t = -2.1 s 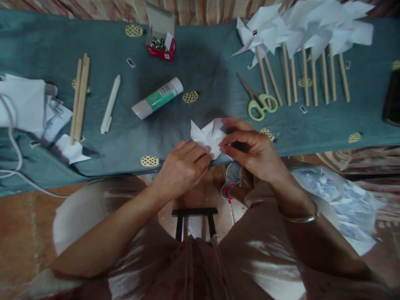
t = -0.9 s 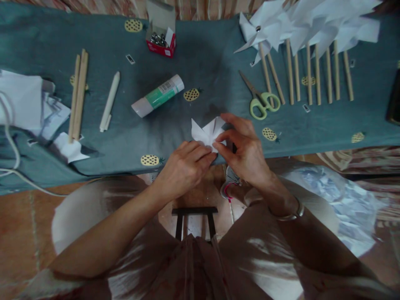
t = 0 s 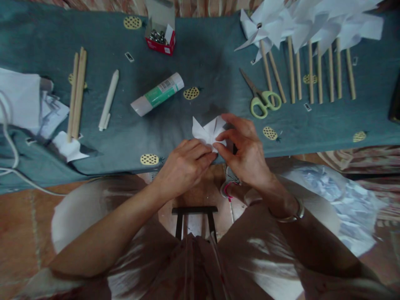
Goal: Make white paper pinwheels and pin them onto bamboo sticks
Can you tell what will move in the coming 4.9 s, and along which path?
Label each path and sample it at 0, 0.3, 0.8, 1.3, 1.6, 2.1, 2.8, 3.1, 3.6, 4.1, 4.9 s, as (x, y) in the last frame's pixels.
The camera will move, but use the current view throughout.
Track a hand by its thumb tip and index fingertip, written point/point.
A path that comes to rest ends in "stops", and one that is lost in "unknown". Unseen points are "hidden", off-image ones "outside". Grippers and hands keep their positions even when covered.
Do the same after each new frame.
white paper pinwheel: (210, 135) (210, 135) (210, 134) (210, 133) (210, 132) (211, 133) (207, 138) (205, 137) (206, 129) (205, 111) (208, 105)
left hand: (211, 161)/(214, 159) (212, 161)/(214, 159) (211, 161)/(214, 158) (210, 161)/(213, 156) (212, 159)/(216, 154) (211, 159)/(218, 153) (196, 141)/(201, 137) (184, 123)/(186, 119) (205, 123)/(192, 114) (202, 117)/(178, 85) (210, 105)/(198, 80)
right hand: (216, 143)/(213, 140) (218, 143)/(212, 142) (218, 147)/(210, 147) (217, 149)/(208, 146) (220, 149)/(204, 142) (229, 145)/(213, 138) (217, 155)/(204, 140) (217, 150)/(203, 140) (217, 139)/(205, 130) (220, 130)/(242, 87) (210, 113)/(219, 94)

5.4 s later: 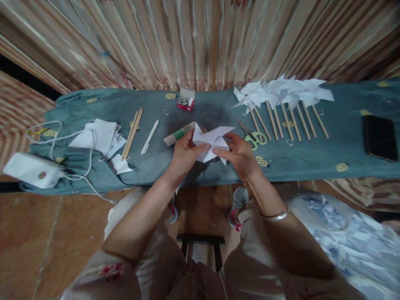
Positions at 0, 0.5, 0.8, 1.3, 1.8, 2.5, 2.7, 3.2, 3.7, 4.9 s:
left hand: (213, 146)/(205, 133) (217, 150)/(211, 137) (218, 153)/(212, 139) (218, 155)/(212, 138) (216, 154)/(211, 139) (216, 153)/(210, 137) (214, 154)/(209, 138) (213, 152)/(208, 139) (214, 152)/(208, 138) (213, 144)/(208, 135)

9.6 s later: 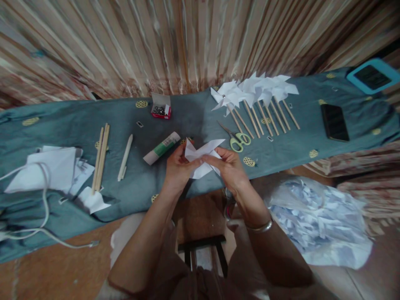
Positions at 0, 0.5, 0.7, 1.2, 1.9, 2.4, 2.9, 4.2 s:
left hand: (207, 159)/(194, 144) (202, 154)/(191, 142) (201, 153)/(191, 141) (201, 153)/(190, 142) (204, 155)/(192, 142) (202, 155)/(191, 141) stops
right hand: (200, 157)/(203, 154) (200, 158)/(205, 152) (200, 158)/(205, 152) (199, 160)/(203, 154) (204, 155)/(208, 152) (202, 155)/(207, 153) (202, 156)/(207, 153) (209, 149)/(210, 150)

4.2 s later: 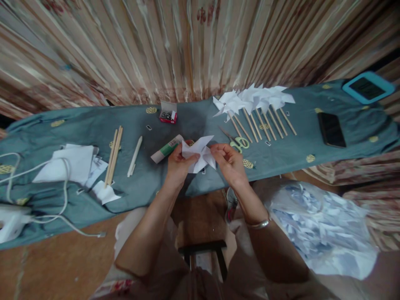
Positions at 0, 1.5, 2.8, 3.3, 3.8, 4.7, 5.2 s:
white paper pinwheel: (199, 154) (182, 155) (177, 150) (162, 146) (160, 146) (179, 149) (179, 146)
left hand: (201, 156)/(192, 144) (183, 156)/(175, 142) (175, 152)/(168, 136) (162, 148)/(153, 134) (161, 149)/(153, 134) (182, 150)/(175, 137) (177, 147)/(169, 134)
right hand: (210, 149)/(211, 151) (208, 161)/(206, 159) (206, 160)/(205, 160) (204, 160)/(201, 161) (200, 159)/(197, 161) (193, 152)/(189, 151) (187, 117)/(186, 119)

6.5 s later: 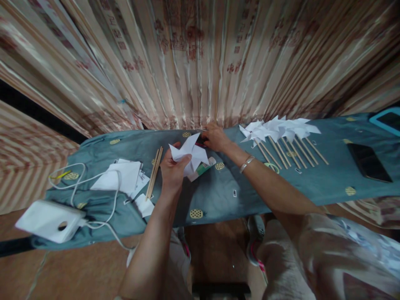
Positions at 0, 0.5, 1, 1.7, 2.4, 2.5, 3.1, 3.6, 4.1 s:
right hand: (205, 141)/(203, 141) (203, 139)/(202, 141) (203, 137)/(200, 138) (220, 142)/(218, 146) (204, 134)/(199, 134) (204, 135)/(200, 134) (206, 134)/(201, 133) (202, 139)/(201, 139) (203, 137)/(200, 138)

